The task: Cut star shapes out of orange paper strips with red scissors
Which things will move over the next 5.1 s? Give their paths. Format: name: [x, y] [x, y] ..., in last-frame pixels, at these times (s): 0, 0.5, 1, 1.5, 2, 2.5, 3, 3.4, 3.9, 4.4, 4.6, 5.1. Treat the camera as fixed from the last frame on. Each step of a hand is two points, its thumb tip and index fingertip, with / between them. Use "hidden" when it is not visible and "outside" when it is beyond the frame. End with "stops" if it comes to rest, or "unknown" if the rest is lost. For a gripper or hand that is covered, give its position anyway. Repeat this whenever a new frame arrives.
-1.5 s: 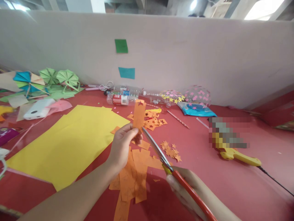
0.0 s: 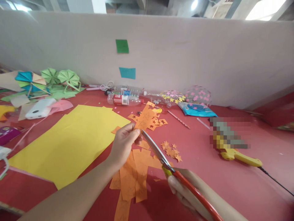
orange paper strip: [145, 117] [150, 115] [153, 121] [153, 122] [153, 124] [153, 124] [152, 124] [144, 114] [145, 115] [145, 116] [146, 116] [156, 126]
left hand: [139, 130]/[139, 138] [141, 129]/[143, 136] [140, 130]/[142, 134] [140, 131]/[141, 136] [140, 130]/[139, 137] [140, 131]/[139, 137] [140, 130]/[140, 137] [141, 131]/[141, 138] [143, 133]/[144, 141] [143, 133]/[144, 141] [143, 133]/[144, 141] [140, 128]/[140, 135]
right hand: [168, 172]/[177, 190] [165, 169]/[178, 187] [167, 175]/[177, 191] [170, 171]/[178, 191] [162, 171]/[180, 186] [162, 174]/[182, 187] [163, 172]/[181, 186] [169, 172]/[176, 189] [168, 173]/[174, 192] [168, 170]/[176, 188] [166, 169]/[178, 187] [161, 171]/[178, 188]

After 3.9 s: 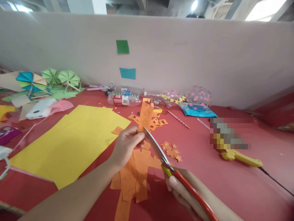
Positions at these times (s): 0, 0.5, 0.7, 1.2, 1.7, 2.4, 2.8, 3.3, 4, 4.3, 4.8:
orange paper strip: [146, 115] [146, 116] [146, 116] [157, 126] [156, 135] [156, 138] [154, 138] [153, 138] [159, 132] [158, 129] [160, 129]
left hand: [144, 133]/[144, 141] [143, 133]/[144, 141] [143, 133]/[144, 141] [140, 128]/[140, 135] [140, 129]/[138, 136] [140, 130]/[139, 139] [140, 130]/[140, 137] [139, 129]/[140, 137] [142, 132]/[141, 141] [143, 133]/[143, 141] [144, 133]/[144, 142]
right hand: [168, 174]/[174, 192] [169, 170]/[176, 188] [166, 170]/[178, 187] [162, 171]/[178, 188] [165, 173]/[178, 189] [166, 177]/[180, 190] [163, 171]/[178, 186] [163, 171]/[179, 187] [167, 174]/[178, 190] [167, 178]/[178, 194] [165, 171]/[176, 190]

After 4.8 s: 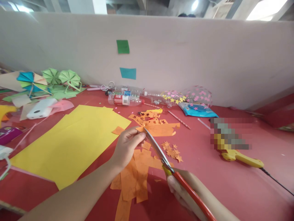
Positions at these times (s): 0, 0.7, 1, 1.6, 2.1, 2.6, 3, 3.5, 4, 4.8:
orange paper strip: [160, 130] [160, 128] [146, 130] [143, 136] [143, 134] [142, 135] [142, 136] stops
left hand: [144, 133]/[144, 142] [142, 131]/[144, 138] [140, 129]/[141, 135] [140, 131]/[138, 140] [141, 132]/[142, 138] [140, 133]/[138, 139] stops
right hand: [166, 171]/[177, 190] [161, 171]/[179, 185] [165, 172]/[179, 189] [166, 180]/[181, 191] [166, 172]/[179, 188] [165, 173]/[180, 188] [169, 175]/[179, 191] [168, 177]/[181, 192] [162, 173]/[181, 188] [170, 174]/[180, 190]

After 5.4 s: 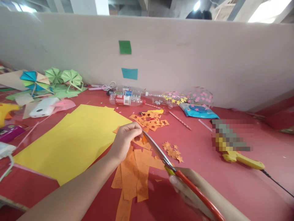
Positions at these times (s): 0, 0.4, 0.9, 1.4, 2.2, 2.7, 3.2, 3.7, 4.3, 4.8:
red-handled scissors: [174, 169] [173, 169] [174, 169] [174, 169] [174, 170] [174, 170] [176, 164] [193, 146] [202, 140] [201, 139]
orange paper strip: [144, 138] [144, 137] [145, 129] [145, 131] [145, 134] [145, 135] [153, 144] [153, 144] hidden hidden
left hand: [141, 130]/[139, 138] [141, 130]/[140, 138] [142, 133]/[140, 142] [142, 134]/[137, 144] [140, 136]/[136, 144] [140, 135]/[135, 144] [143, 136]/[140, 144] [156, 144]/[150, 152] [173, 152]/[168, 154] [165, 141]/[166, 143]
right hand: [168, 170]/[180, 188] [168, 172]/[180, 188] [169, 174]/[179, 189] [166, 175]/[181, 188] [164, 174]/[181, 188] [164, 175]/[180, 187] [170, 168]/[179, 184] [178, 149]/[188, 162] [188, 140]/[194, 151] [188, 140]/[191, 149]

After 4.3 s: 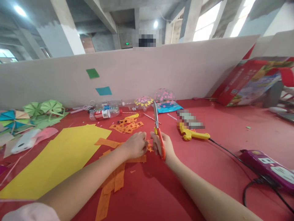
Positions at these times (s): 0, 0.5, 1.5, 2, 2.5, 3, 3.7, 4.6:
red-handled scissors: [158, 130] [158, 130] [156, 133] [152, 135] [146, 138] [139, 139] [146, 156] [151, 157]
orange paper strip: hidden hidden [125, 132] [120, 135] [138, 147] [127, 138] [120, 139] [119, 138]
left hand: [147, 146]/[144, 150] [138, 140]/[139, 141] [120, 132]/[120, 130] [121, 135]/[121, 133] [137, 143]/[139, 147] [129, 140]/[127, 143] [121, 139]/[120, 141] [117, 135]/[116, 140]
right hand: [149, 133]/[155, 140] [149, 133]/[153, 139] [147, 135]/[152, 142] [145, 139]/[150, 144] [141, 148]/[144, 150] [132, 146]/[144, 148] [140, 164]/[155, 162] [142, 164]/[156, 166]

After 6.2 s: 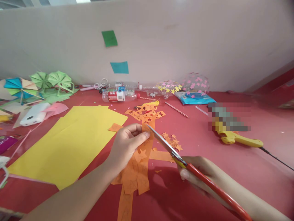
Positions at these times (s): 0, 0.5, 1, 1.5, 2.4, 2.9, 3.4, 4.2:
orange paper strip: [147, 139] [146, 137] [146, 137] [146, 137] [157, 138] [156, 138] [154, 137] [140, 127]
left hand: [150, 132]/[149, 137] [149, 133]/[147, 136] [149, 133]/[147, 136] [149, 133]/[147, 137] [150, 132]/[143, 145] [149, 132]/[148, 144] [148, 131]/[143, 143] [144, 124]/[141, 130]
right hand: [175, 169]/[193, 181] [173, 170]/[193, 180] [173, 171]/[193, 180] [172, 169]/[194, 179] [175, 170]/[186, 186] [170, 167]/[189, 182] [169, 165]/[189, 180] [173, 164]/[189, 180]

